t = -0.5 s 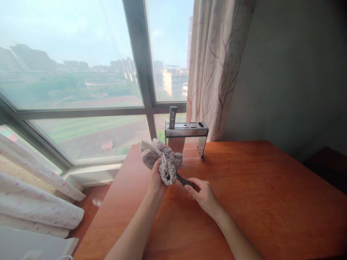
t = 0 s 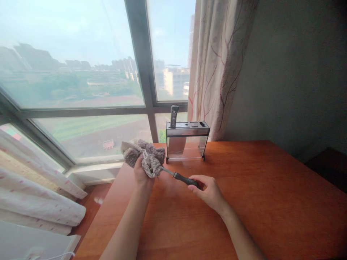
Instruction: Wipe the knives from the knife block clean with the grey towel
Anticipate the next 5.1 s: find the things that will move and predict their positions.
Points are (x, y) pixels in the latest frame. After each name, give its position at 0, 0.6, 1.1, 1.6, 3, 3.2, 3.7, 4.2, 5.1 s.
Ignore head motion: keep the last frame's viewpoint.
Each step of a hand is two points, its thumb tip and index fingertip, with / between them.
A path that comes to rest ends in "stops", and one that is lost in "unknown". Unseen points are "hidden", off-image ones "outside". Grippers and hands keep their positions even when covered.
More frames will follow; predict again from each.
grey towel: (144, 157) (165, 159) (147, 157) (150, 160) (180, 160) (188, 158) (201, 163) (210, 164) (204, 167)
black-handled sharpening steel: (169, 172) (180, 177) (168, 174) (166, 176) (197, 167) (205, 162) (215, 158) (221, 159) (207, 160)
left hand: (144, 154)/(149, 152) (168, 159)/(167, 155) (147, 154)/(148, 152) (148, 154)/(153, 153) (180, 163)/(181, 160) (182, 165)/(181, 161) (196, 175)/(193, 162) (203, 185)/(199, 170) (202, 189)/(197, 191)
right hand: (190, 187)/(188, 182) (188, 188)/(185, 182) (188, 191)/(185, 187) (183, 192)/(180, 192) (186, 171)/(186, 159) (198, 166)/(197, 155) (222, 163)/(204, 154) (224, 158)/(215, 153) (210, 164)/(204, 162)

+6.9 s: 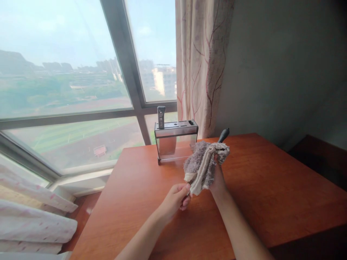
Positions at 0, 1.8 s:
grey towel: (204, 165) (198, 170)
right hand: (215, 155)/(204, 152) (203, 159)/(195, 161)

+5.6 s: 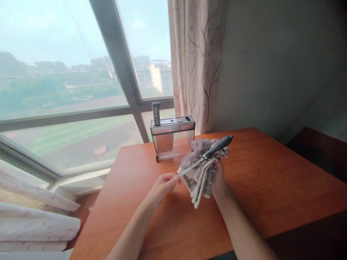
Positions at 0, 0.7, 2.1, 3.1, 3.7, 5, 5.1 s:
grey towel: (202, 169) (211, 156) (204, 157) (205, 155) (205, 156) (203, 158) (202, 158)
black-handled sharpening steel: (197, 162) (195, 165) (188, 166) (186, 169) (190, 167) (188, 166) (187, 167)
left hand: (178, 177)/(179, 186) (180, 177)/(179, 187) (181, 177)/(182, 179) (179, 176)/(180, 183) (181, 176)/(181, 180) (178, 175)/(179, 181) (178, 175)/(179, 182)
right hand: (213, 157)/(202, 161) (226, 151)/(216, 148) (209, 153)/(207, 150) (209, 153)/(209, 147) (211, 153)/(209, 150) (207, 157)/(206, 152) (207, 157)/(206, 152)

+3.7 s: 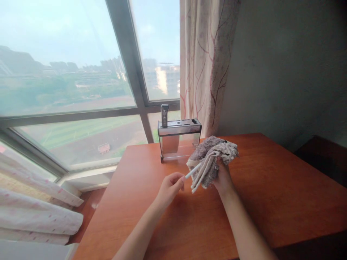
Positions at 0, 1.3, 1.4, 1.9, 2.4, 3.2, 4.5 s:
left hand: (186, 178)/(186, 182) (183, 177)/(184, 183) (183, 176)/(184, 184) (187, 178)/(183, 181) (186, 179)/(187, 180) (191, 183)/(188, 186) (181, 176)/(182, 178)
right hand: (217, 157)/(214, 153) (213, 160)/(212, 155) (213, 160)/(212, 155) (217, 158)/(210, 157) (216, 154)/(216, 150) (228, 153)/(217, 152) (219, 149)/(214, 147)

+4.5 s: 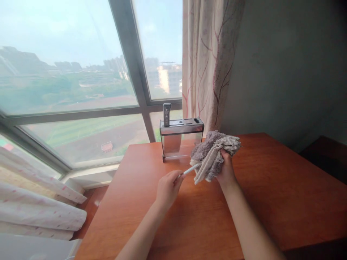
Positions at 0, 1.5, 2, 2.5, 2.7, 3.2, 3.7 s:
grey towel: (214, 155) hidden (221, 156) (213, 157) (210, 157) (211, 156) (216, 155)
black-handled sharpening steel: (195, 168) (199, 169) (201, 173) (195, 174) (193, 167) (194, 166) (197, 167)
left hand: (183, 176)/(184, 177) (189, 180)/(187, 189) (191, 182)/(193, 193) (190, 178)/(194, 188) (187, 176)/(185, 181) (185, 176)/(184, 184) (186, 177)/(186, 185)

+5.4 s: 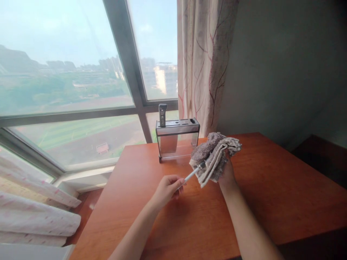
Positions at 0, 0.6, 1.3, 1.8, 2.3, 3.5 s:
grey towel: (215, 157) (198, 161) (199, 161) stops
black-handled sharpening steel: (195, 171) (185, 173) (188, 175) (186, 173) (190, 175) (189, 172)
right hand: (226, 149)/(213, 147) (201, 155)/(201, 150) unknown

